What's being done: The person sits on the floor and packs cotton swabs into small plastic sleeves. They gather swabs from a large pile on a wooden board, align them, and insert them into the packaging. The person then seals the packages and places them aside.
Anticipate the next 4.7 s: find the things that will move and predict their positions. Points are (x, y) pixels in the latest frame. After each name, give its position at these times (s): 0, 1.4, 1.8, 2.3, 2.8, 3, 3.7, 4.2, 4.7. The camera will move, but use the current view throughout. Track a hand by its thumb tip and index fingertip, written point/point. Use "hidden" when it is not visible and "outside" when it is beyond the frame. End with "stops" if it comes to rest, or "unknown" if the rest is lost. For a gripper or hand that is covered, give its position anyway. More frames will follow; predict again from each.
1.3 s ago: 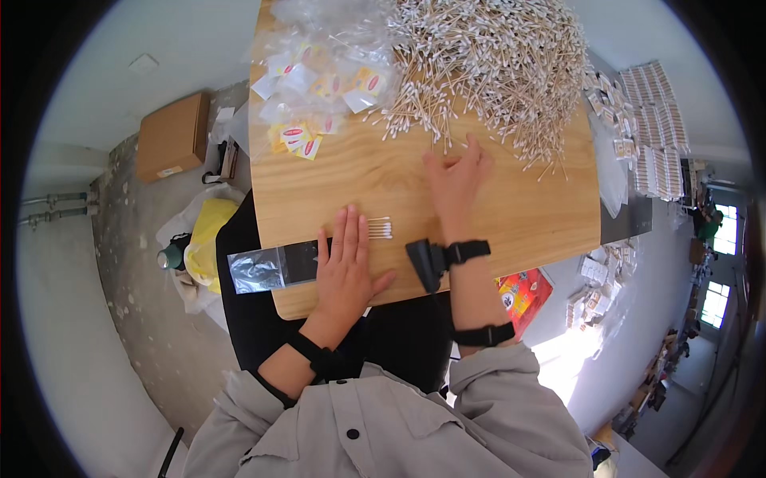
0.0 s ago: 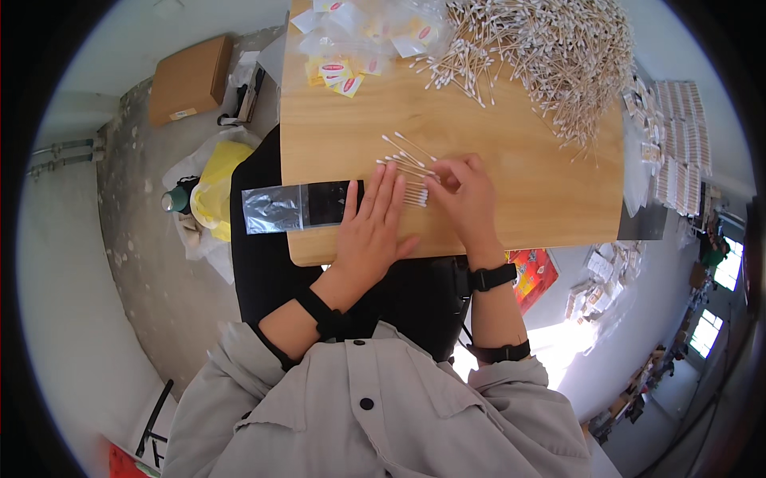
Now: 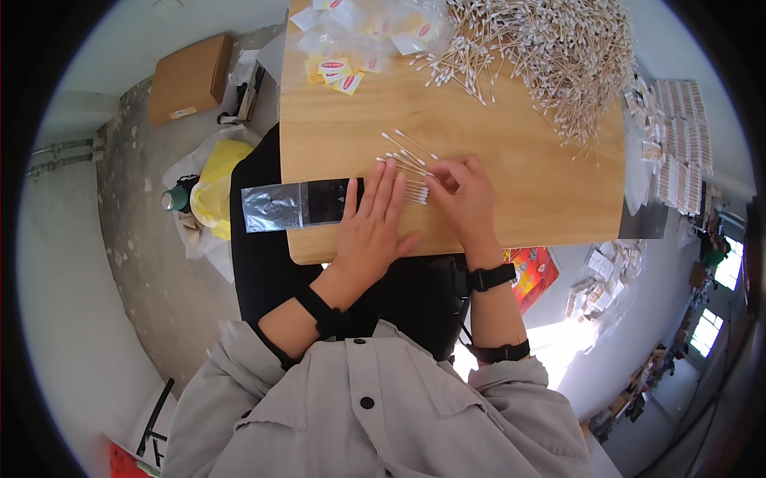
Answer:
bunch of cotton swabs: (412, 185) (415, 187) (412, 190) (408, 188) (401, 188) (399, 187) (410, 185) (396, 197) (399, 198)
left hand: (412, 240)/(398, 174) (419, 234)/(409, 159) (404, 237)/(406, 157) (402, 232)/(394, 155) (400, 229)/(366, 151) (398, 229)/(363, 153) (405, 224)/(393, 154) (403, 247)/(380, 177) (404, 250)/(384, 177)
right hand: (427, 180)/(434, 169) (441, 176)/(443, 171) (461, 173)/(457, 153) (426, 181)/(433, 168) (432, 157)/(434, 149) (437, 160)/(430, 150) (458, 165)/(444, 141) (439, 143)/(450, 127) (437, 160)/(438, 156)

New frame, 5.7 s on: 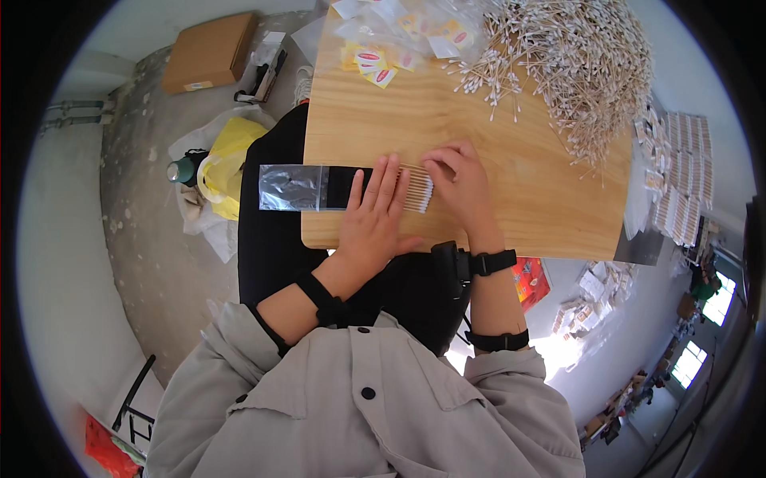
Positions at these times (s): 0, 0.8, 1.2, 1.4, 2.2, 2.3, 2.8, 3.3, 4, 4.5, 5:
bunch of cotton swabs: (415, 189) (398, 187) (385, 186) (387, 187) (389, 187) (388, 187) (371, 188) (360, 188) (359, 187) (348, 185) (347, 186)
left hand: (417, 241)/(405, 169) (401, 231)/(382, 167) (398, 236)/(369, 164) (399, 236)/(371, 166) (399, 234)/(372, 165) (395, 231)/(370, 165) (387, 232)/(358, 166) (372, 232)/(347, 172) (366, 223)/(349, 168) (323, 191)/(305, 184) (314, 185)/(306, 186)
right hand: (429, 163)/(427, 157) (433, 167)/(422, 146) (398, 163)/(400, 157) (400, 164)/(403, 159) (450, 147)/(444, 135) (430, 160)/(421, 142) (397, 158)/(405, 131) (384, 151)/(387, 129) (381, 153)/(385, 129) stops

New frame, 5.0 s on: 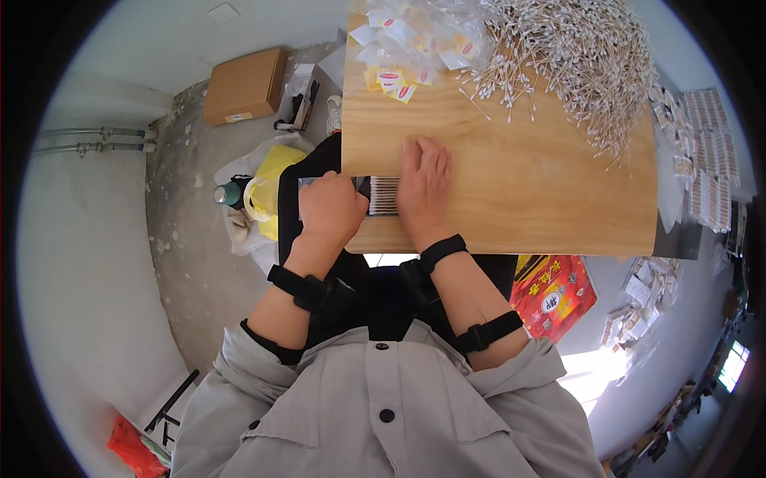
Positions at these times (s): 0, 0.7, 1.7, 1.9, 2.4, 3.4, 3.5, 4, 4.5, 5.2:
bunch of cotton swabs: (384, 196) (375, 196) (371, 194) (368, 196) (370, 197) (373, 197) (372, 197) (375, 196) (365, 196) (349, 197)
left hand: (353, 197)/(346, 198) (360, 194)/(353, 195) (358, 192)/(353, 193) (355, 196)/(349, 195) (362, 186)/(360, 180) (359, 192)/(346, 192) (358, 193)/(345, 194) (358, 188)/(347, 191) (327, 186)/(309, 180) (333, 184)/(336, 184)
right hand: (407, 164)/(409, 139) (393, 165)/(393, 141) (386, 168)/(386, 142) (386, 168)/(384, 141) (385, 169)/(384, 142) (387, 167)/(385, 141) (387, 168)/(385, 142) (385, 170)/(384, 142) (389, 167)/(383, 142) (393, 166)/(392, 138)

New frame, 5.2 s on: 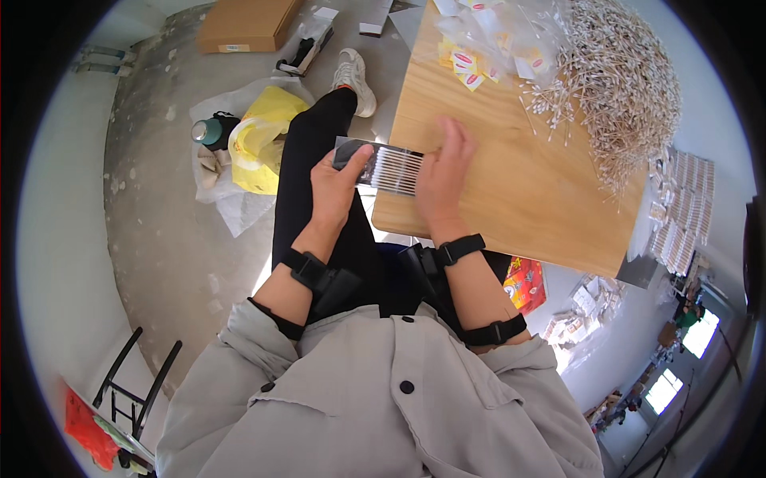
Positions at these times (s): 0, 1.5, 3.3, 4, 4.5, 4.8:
clear plastic sleeve with black insert: (383, 166) (399, 170) stops
yellow and white paper label: hidden hidden hidden hidden (476, 84) (482, 98)
left hand: (367, 148)/(365, 147) (414, 217)/(399, 137) (416, 114)/(400, 89) (395, 130)/(383, 100) (372, 135)/(364, 108) (373, 144)/(366, 115)
right hand: (439, 148)/(448, 121) (463, 110)/(478, 85) (453, 85)/(466, 65) (453, 71)/(483, 63) (482, 94)/(490, 80) (487, 107)/(492, 88)

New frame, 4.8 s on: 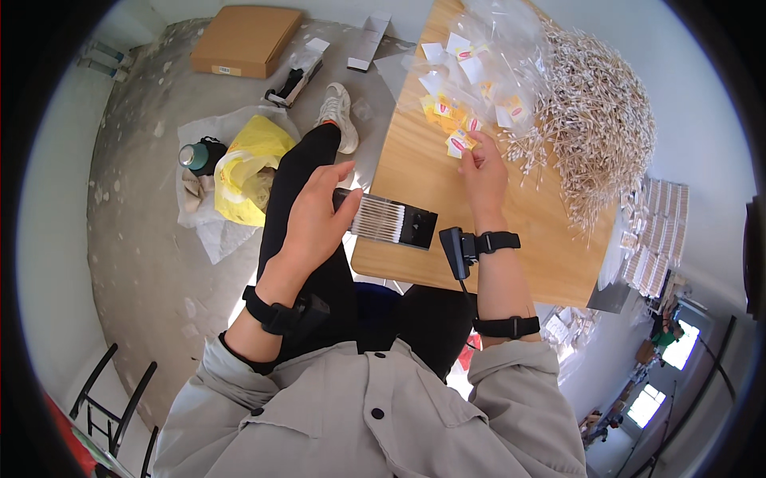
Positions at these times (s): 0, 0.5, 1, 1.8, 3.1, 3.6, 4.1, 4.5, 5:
bunch of cotton swabs: (379, 219) (379, 219) (379, 219) (374, 215) (374, 213) (368, 211) (360, 215) stops
yellow and white paper label: (460, 145) (441, 163) (397, 254) (402, 215) (376, 214) (368, 212) (362, 216) stops
left hand: (355, 193)/(350, 164) (384, 213)/(380, 178) (387, 258)/(381, 260) (333, 197)/(331, 191) (345, 183)/(346, 195) (341, 184)/(338, 194) (426, 244)/(438, 206) (463, 244)/(473, 201) (462, 244)/(471, 201)
right hand: (463, 153)/(469, 135) (458, 169)/(459, 162) (398, 265)/(395, 259) (413, 224)/(422, 212) (415, 213)/(423, 189) (412, 207)/(424, 184) (491, 179)/(498, 172) (519, 157)/(543, 159) (553, 176)/(552, 171)

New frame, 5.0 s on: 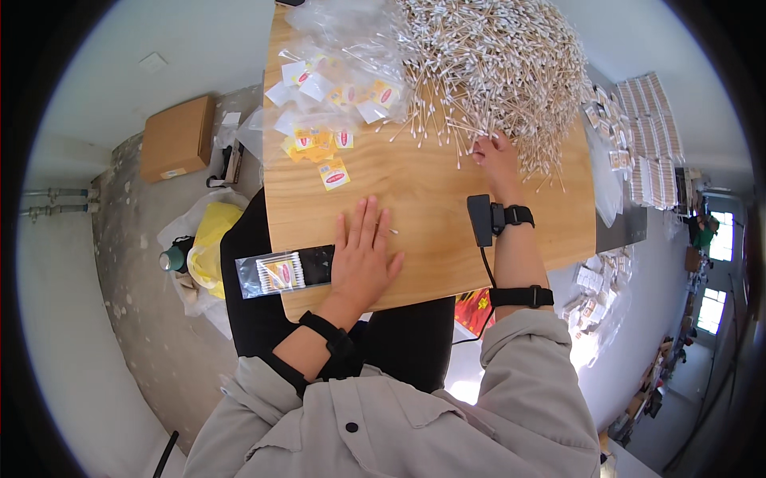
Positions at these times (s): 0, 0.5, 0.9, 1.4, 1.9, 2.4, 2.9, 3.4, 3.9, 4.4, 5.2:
loose handful of cotton swabs: hidden hidden (436, 154) (394, 216) (407, 215) (406, 217) (406, 227) (398, 232) (400, 228) (407, 231) (411, 224)
right hand: (481, 135)/(481, 129) (439, 133)/(461, 119) (435, 170)/(442, 157) (415, 213)/(413, 204) (430, 204)/(439, 185) (433, 215)/(439, 197) (445, 193)/(446, 182) (414, 226)/(414, 217) (418, 214)/(417, 205) (444, 200)/(448, 193) (433, 204)/(430, 198)

